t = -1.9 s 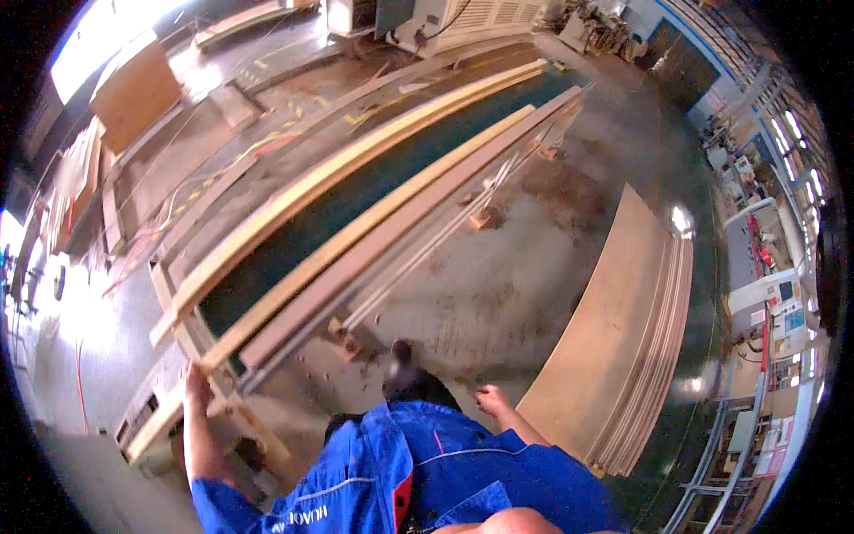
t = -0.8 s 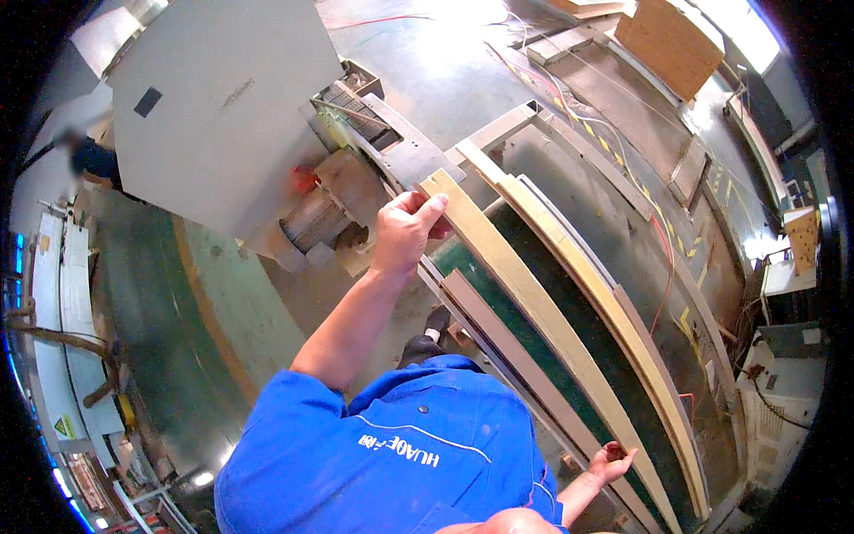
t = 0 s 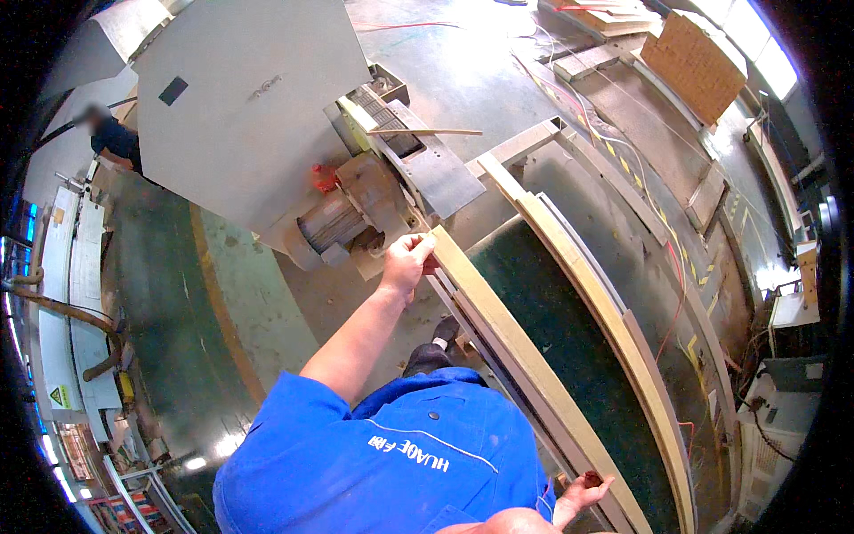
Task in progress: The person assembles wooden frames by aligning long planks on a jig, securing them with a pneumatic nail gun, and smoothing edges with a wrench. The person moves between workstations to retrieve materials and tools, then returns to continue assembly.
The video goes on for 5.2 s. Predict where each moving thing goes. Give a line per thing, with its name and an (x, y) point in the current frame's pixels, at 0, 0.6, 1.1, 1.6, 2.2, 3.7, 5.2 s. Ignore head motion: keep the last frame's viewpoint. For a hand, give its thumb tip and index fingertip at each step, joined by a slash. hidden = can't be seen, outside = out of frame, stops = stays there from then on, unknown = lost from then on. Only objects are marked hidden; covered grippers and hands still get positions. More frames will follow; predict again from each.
thin pale yellow wooden strip: (536, 363) (538, 406) (543, 400) (472, 362) stops
long tan plank with sticker: hidden (393, 147) (393, 147) (394, 156) (453, 184) (452, 197) (469, 245)
left hand: (429, 238)/(432, 240) (439, 273)/(437, 264) (455, 275)/(452, 268) (444, 215)/(440, 222) (454, 232)/(444, 231) (429, 203)/(430, 208) (414, 257)/(413, 260)
right hand: (615, 479)/(604, 474) (598, 486)/(593, 477) (599, 479)/(582, 474) (595, 472)/(576, 472) (583, 471)/(573, 470) (578, 425)/(592, 414) (573, 416)/(592, 415)

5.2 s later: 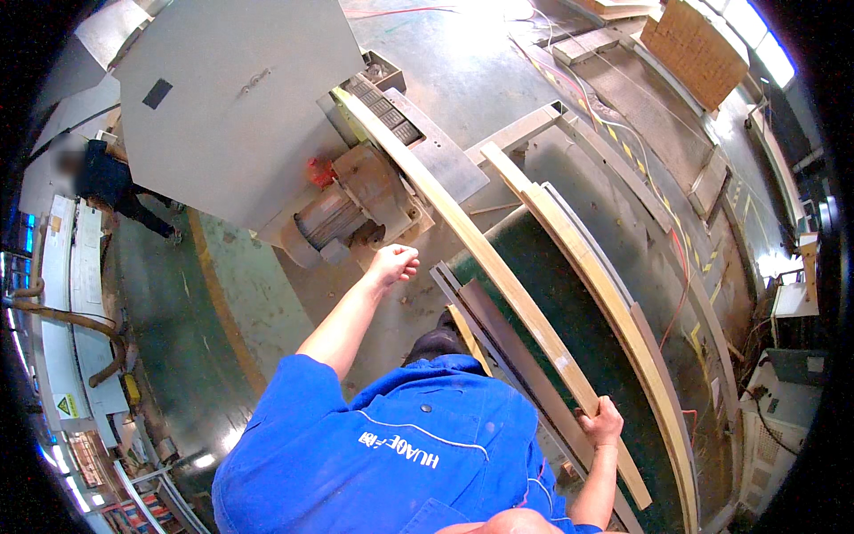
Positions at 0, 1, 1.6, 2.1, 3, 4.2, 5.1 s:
long tan plank with sticker: (474, 243) (503, 277) (510, 282) (519, 307) (555, 329) (656, 404) (649, 378)
left hand: (416, 252)/(415, 255) (491, 299)/(498, 264) (533, 344)/(542, 331) (576, 418)/(578, 411) (552, 363)/(555, 341) (561, 288)/(579, 263) (557, 350)/(584, 337)
right hand: (579, 411)/(599, 411) (615, 478)/(631, 473) (628, 507)/(647, 494) (582, 430)/(602, 410) (619, 496)/(618, 496) (666, 432)/(673, 427) (446, 468)/(439, 471)

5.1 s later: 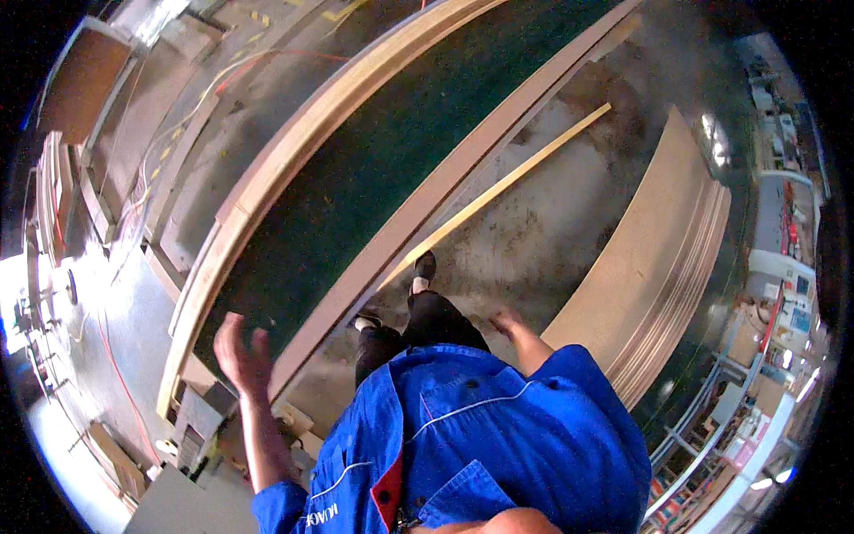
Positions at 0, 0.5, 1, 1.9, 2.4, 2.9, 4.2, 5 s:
thin pale yellow wooden strip: (487, 196) (487, 196) (454, 219) (447, 301) (461, 257) (474, 289) (477, 123) (500, 115)
left hand: (263, 334)/(237, 318) (402, 356)/(394, 339) (399, 294)/(386, 274) (448, 370)/(433, 356) (410, 484)/(388, 473) (403, 496)/(407, 488) (260, 416)/(259, 401) (408, 259)/(390, 213)
right hand: (489, 317)/(494, 323) (490, 316)/(491, 313) (510, 335)/(513, 333) (496, 268)/(486, 271) (549, 217)/(542, 224) (555, 237)/(547, 242) (436, 174)/(437, 182) (543, 275)/(540, 286)

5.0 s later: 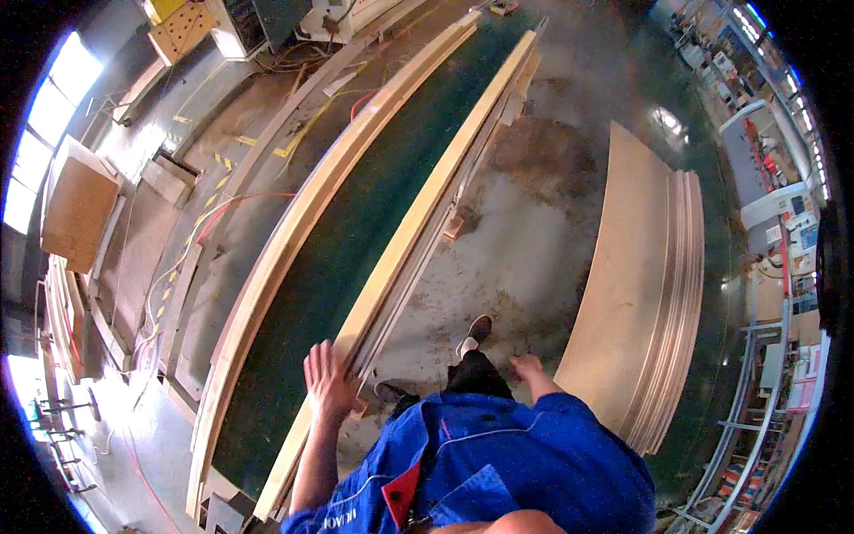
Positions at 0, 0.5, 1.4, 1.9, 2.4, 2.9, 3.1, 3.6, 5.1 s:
thin pale yellow wooden strip: (407, 234) (435, 176) (478, 125) (490, 109) (493, 108) (496, 106) (495, 107) (474, 128) (615, 108)
long pinkish-brown plank: (418, 240) (418, 240) (418, 240) (418, 240) (418, 240) (502, 108) (502, 109) (479, 135) (619, 113)
left hand: (355, 380)/(329, 348) (441, 235)/(428, 195) (485, 133)/(465, 119) (480, 140)/(463, 127) (483, 139)/(464, 126) (487, 130)/(470, 120) (489, 124)/(474, 115) (545, 95)/(532, 101) (638, 71)/(642, 77)
right hand: (509, 355)/(511, 364) (569, 319)/(570, 325) (564, 148)/(566, 154) (532, 43)/(531, 50) (531, 44)/(533, 51) (532, 40)/(536, 42) (537, 48)/(524, 37) (530, 50)/(522, 44) (623, 106)/(621, 117)

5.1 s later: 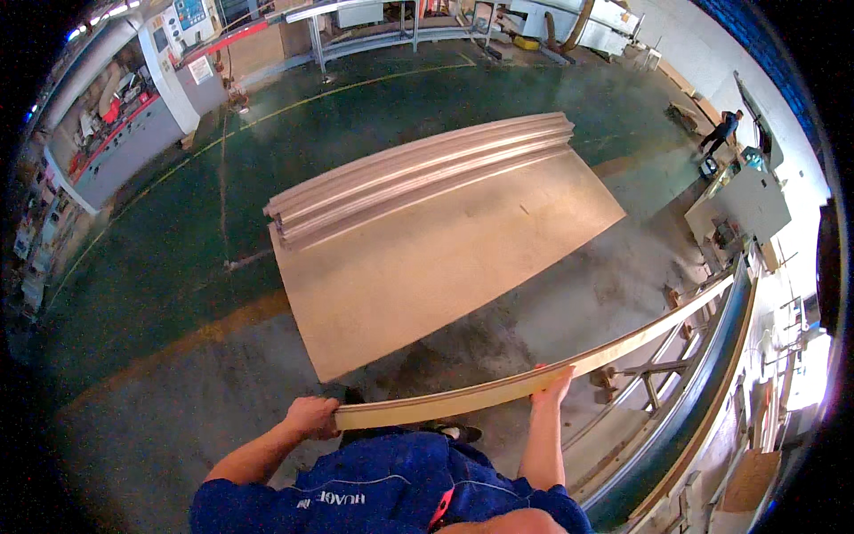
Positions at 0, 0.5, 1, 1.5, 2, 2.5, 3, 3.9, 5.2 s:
thin pale yellow wooden strip: (534, 384) (463, 337) (418, 232) (379, 191) (379, 187) (371, 199) (356, 212) (370, 204) hidden
long pinkish-brown plank: (531, 375) (469, 340) (417, 242) (388, 204) (386, 196) (375, 205) (361, 213) (371, 210) hidden
left hand: (335, 429)/(329, 411) (246, 389)/(246, 372) (212, 344)/(210, 334) (215, 274)/(213, 264) (247, 236)/(244, 231) (278, 232)/(276, 225) (270, 232)/(266, 237) (259, 260)/(262, 255) unknown
right hand: (576, 368)/(561, 362) (468, 330)/(450, 327) (383, 244)/(370, 249) (358, 195)/(349, 203) (366, 187)/(366, 197) (330, 201)/(340, 216) (337, 205)/(344, 218) (317, 251)/(320, 256) (390, 488)/(390, 492)

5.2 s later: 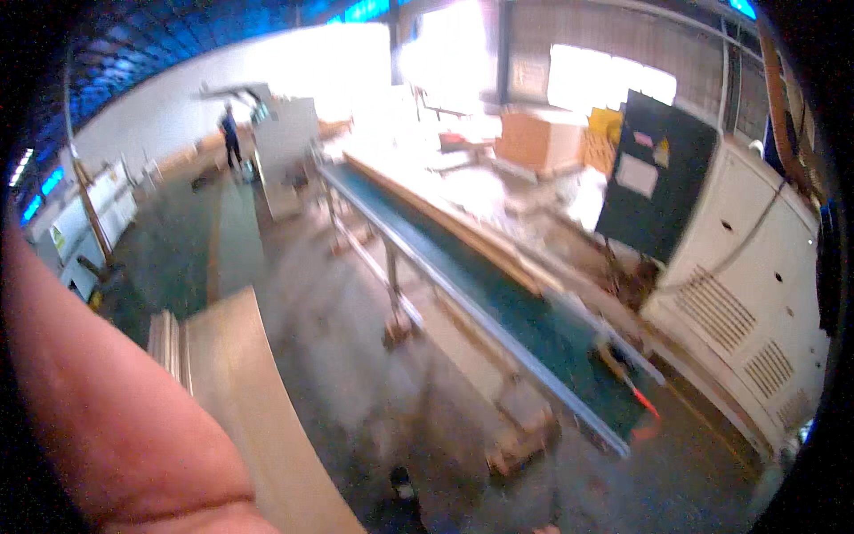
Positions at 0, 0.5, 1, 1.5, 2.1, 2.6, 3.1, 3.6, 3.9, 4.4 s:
long tan plank with sticker: (434, 207) (434, 207) (435, 186) (428, 187) (405, 213) (405, 219) (405, 219) (406, 221) (406, 216) (425, 209)
thin pale yellow wooden strip: hidden hidden hidden hidden (432, 224) (436, 220) (397, 234) (387, 231) stops
left hand: (366, 495)/(123, 214) (398, 213)/(388, 177) (397, 266)/(393, 257) (428, 226)/(424, 231) (419, 241)/(419, 246) (426, 224)/(424, 230) (410, 239)/(411, 245) (410, 231)/(400, 234) (413, 229)/(413, 234) (428, 218)/(429, 222)
right hand: (530, 529)/(535, 526) (507, 349)/(513, 347) (502, 275)/(515, 261) (505, 280)/(514, 273) (497, 307)/(505, 297) (504, 274)/(511, 264) (484, 315)/(493, 307) (469, 287)/(483, 278) (479, 278)/(488, 271) (506, 272)/(514, 264)

